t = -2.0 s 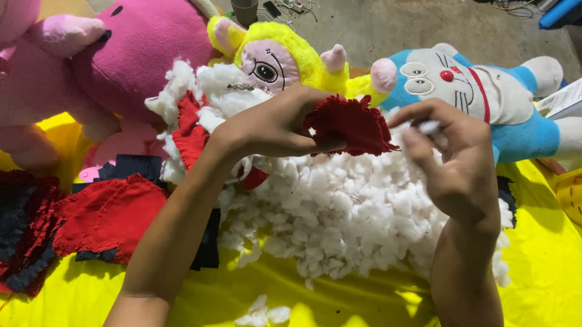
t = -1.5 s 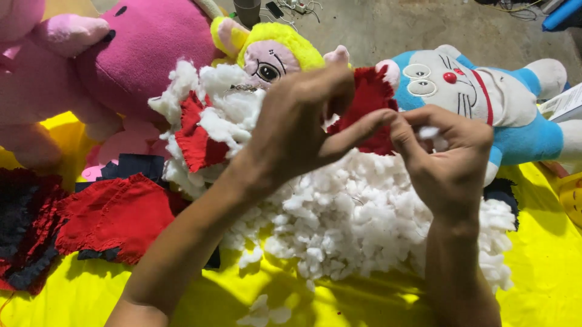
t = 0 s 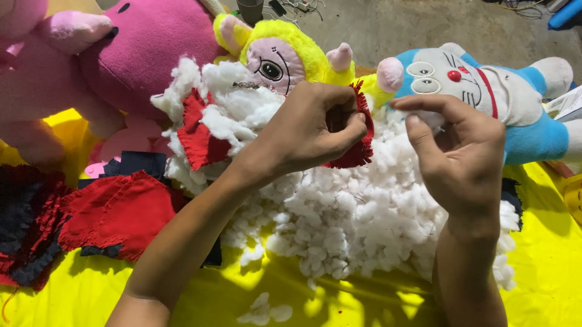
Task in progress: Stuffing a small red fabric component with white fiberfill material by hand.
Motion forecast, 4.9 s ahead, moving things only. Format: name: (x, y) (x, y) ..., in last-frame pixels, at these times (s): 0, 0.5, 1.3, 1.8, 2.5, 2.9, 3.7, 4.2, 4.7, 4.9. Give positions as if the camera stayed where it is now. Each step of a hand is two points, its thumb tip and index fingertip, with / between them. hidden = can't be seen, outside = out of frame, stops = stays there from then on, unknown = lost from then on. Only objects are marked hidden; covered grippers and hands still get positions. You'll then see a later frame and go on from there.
small red fabric piece with frayed edges: (358, 134) (360, 136) (354, 153) (349, 169) (342, 162) (339, 164) (340, 176) (354, 169) (356, 165) (369, 132)
white fiberfill tuft: (427, 119) (413, 112) (381, 135) (369, 145) (368, 148) (379, 144) hidden hidden hidden hidden
left hand: (360, 124)/(347, 138) (359, 123)/(347, 137) (361, 114)/(353, 135) (357, 116)/(351, 143) (351, 115)/(343, 142) (360, 130)/(347, 161) (363, 142)/(342, 159) (364, 147)/(345, 161) (367, 141)/(349, 157) (368, 139)/(351, 157)
right hand: (410, 124)/(400, 104) (407, 118)/(414, 96) (365, 145)/(380, 125) (360, 148)/(372, 140) (358, 152)/(368, 148) (373, 164)/(366, 136) (371, 168)/(357, 157) (385, 175)/(364, 169) (386, 172)/(369, 164) (376, 162)/(376, 143)

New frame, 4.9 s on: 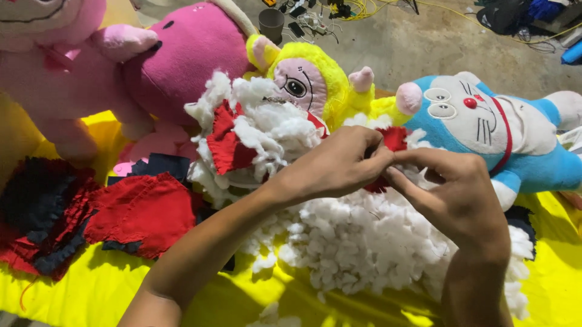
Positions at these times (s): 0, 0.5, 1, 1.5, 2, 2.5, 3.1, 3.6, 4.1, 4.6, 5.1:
small red fabric piece with frayed edges: (387, 150) (381, 171) (385, 143) (379, 135) (390, 133) (404, 173) (410, 185) (406, 189) (410, 195) (423, 192) (396, 155)
left hand: (387, 156)/(369, 173) (386, 155)/(373, 173) (386, 158)/(370, 170) (400, 171)/(389, 173) (404, 177)/(392, 173) (404, 194)/(407, 161) (391, 202)/(408, 170) (392, 198)/(394, 151) (392, 206)/(402, 156) (399, 202)/(406, 161) (382, 169)/(396, 136)
right hand: (394, 179)/(394, 161) (398, 182)/(391, 168) (401, 173)/(403, 151) (404, 168)/(396, 127) (411, 168)/(407, 134) (431, 184)/(415, 154) (414, 186)/(418, 164) (428, 201)/(409, 168) (421, 200)/(418, 181) (441, 212)/(417, 183) (449, 182)/(451, 151)

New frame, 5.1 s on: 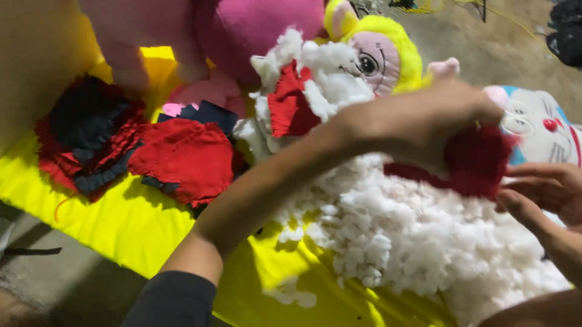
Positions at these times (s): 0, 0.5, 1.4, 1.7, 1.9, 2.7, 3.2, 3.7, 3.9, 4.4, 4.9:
small red fabric piece with frayed edges: (468, 163) (441, 129) (411, 150) (420, 160) (451, 178) (441, 166) (438, 162) (436, 165) (435, 166) (440, 177) (457, 164)
white fiberfill tuft: hidden hidden (480, 172) (495, 166) (503, 169) (544, 169) (509, 155) (510, 148) (502, 144) (517, 141) (501, 143)
left hand: (445, 175)/(477, 143) (439, 134)/(431, 122) (388, 150)/(395, 139) (406, 161)/(411, 153) (440, 183)/(442, 171) (438, 164)/(412, 158) (446, 159)/(422, 164) (470, 143)/(407, 149) (471, 143)/(419, 152) (479, 148)/(437, 156) (491, 149)/(462, 156)
right hand: (506, 204)/(515, 172) (398, 200)/(404, 188) (471, 182)/(472, 170) (496, 192)/(521, 185) (491, 185)/(500, 165) (510, 171)/(527, 152) (504, 174)/(522, 150) (500, 159)/(518, 144) (495, 155)/(506, 136) (507, 155)/(516, 133) (493, 159)/(509, 141)

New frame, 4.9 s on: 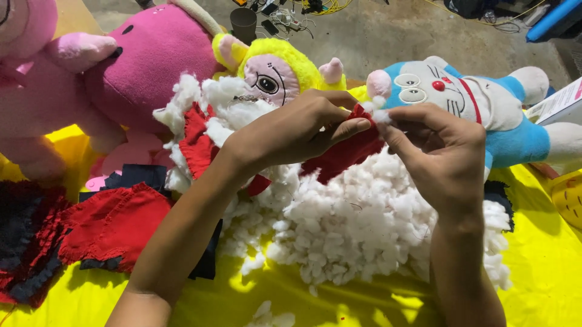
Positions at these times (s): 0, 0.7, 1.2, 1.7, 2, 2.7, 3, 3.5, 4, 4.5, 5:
small red fabric piece with frayed edges: (347, 147) (347, 149) (345, 150) (344, 153) (340, 155) (340, 160) (345, 151) (333, 164) (335, 164) (335, 165) (335, 157)
white fiberfill tuft: (381, 117) (379, 130) (380, 136) (381, 144) (373, 144) (378, 149) (386, 140) (369, 150) (369, 146) (356, 136) (353, 131)
left hand: (363, 128)/(354, 138) (363, 128)/(357, 133) (361, 129)/(354, 134) (360, 129)/(359, 130) (364, 135)/(360, 139) (359, 135)/(349, 140) (356, 103)/(330, 138) (339, 136)/(333, 134) (341, 137)/(337, 134) (349, 138)/(342, 141) (348, 120)/(347, 129)
right hand: (381, 133)/(386, 114) (382, 147)/(379, 135) (389, 146)/(384, 131) (386, 157)/(376, 140) (379, 147)/(373, 134) (380, 155)/(372, 144) (390, 147)/(376, 140) (367, 154)/(361, 143) (369, 151)/(365, 140) (362, 151)/(360, 134) (354, 154)/(354, 128)

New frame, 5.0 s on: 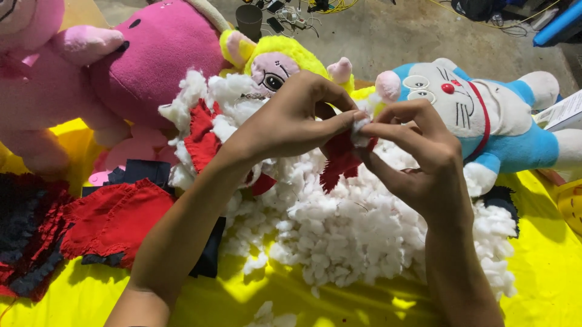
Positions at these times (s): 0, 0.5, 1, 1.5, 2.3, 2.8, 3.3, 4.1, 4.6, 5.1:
small red fabric piece with frayed edges: (342, 156) (348, 155) (346, 172) (347, 164) (358, 168) (364, 152) (368, 156) (365, 165) (375, 157) (372, 148)
white fiberfill tuft: (361, 131) (364, 131) (370, 179) hidden hidden hidden hidden hidden hidden hidden
white fiberfill tuft: hidden hidden hidden hidden hidden hidden hidden hidden (400, 130) (430, 122)
left hand: (356, 120)/(355, 129) (360, 119)/(358, 127) (363, 143)/(356, 146) (371, 135)/(359, 140) (375, 144)/(364, 141) (350, 173)/(373, 127) (349, 180)/(371, 131) (346, 190)/(371, 140) (347, 189)/(379, 137) (345, 172)/(378, 135)
right hand: (361, 154)/(363, 128) (368, 143)/(364, 128) (352, 195)/(348, 170) (360, 179)/(361, 154) (369, 189)/(368, 171) (375, 153)/(375, 167) (362, 191)/(360, 169) (370, 197)/(364, 194) (408, 147)/(413, 100) (437, 134)/(436, 108)

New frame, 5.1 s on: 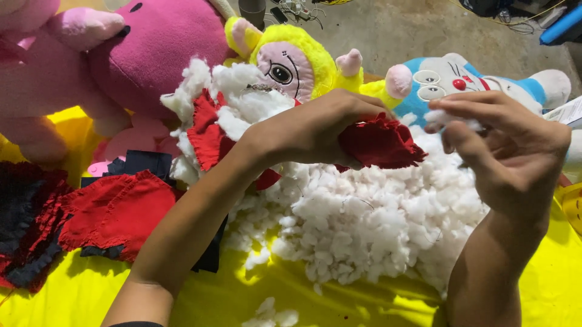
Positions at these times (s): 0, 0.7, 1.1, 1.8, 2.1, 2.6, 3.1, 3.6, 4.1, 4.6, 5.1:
small red fabric piece with frayed edges: (382, 144) (373, 150) (369, 155) (373, 163) (370, 171) (375, 174) (383, 151) (379, 154) (391, 148) (380, 159) (374, 146)
left hand: (352, 168)/(389, 131) (363, 161)/(373, 150) (358, 150)/(359, 151) (375, 163)/(377, 124) (376, 174)/(378, 133) (378, 176)/(402, 112) (352, 185)/(389, 111) (366, 183)/(395, 111) (368, 180)/(376, 166) (351, 175)/(352, 165) (365, 180)/(362, 169)
right hand: (449, 131)/(449, 104) (399, 165)/(396, 145) (393, 165)/(388, 135) (381, 172)/(375, 144) (369, 180)/(384, 157) (374, 179)/(391, 158) (435, 160)/(426, 139) (376, 190)/(376, 173) (396, 176)/(396, 156) (373, 189)/(371, 176) (402, 167)/(400, 146)

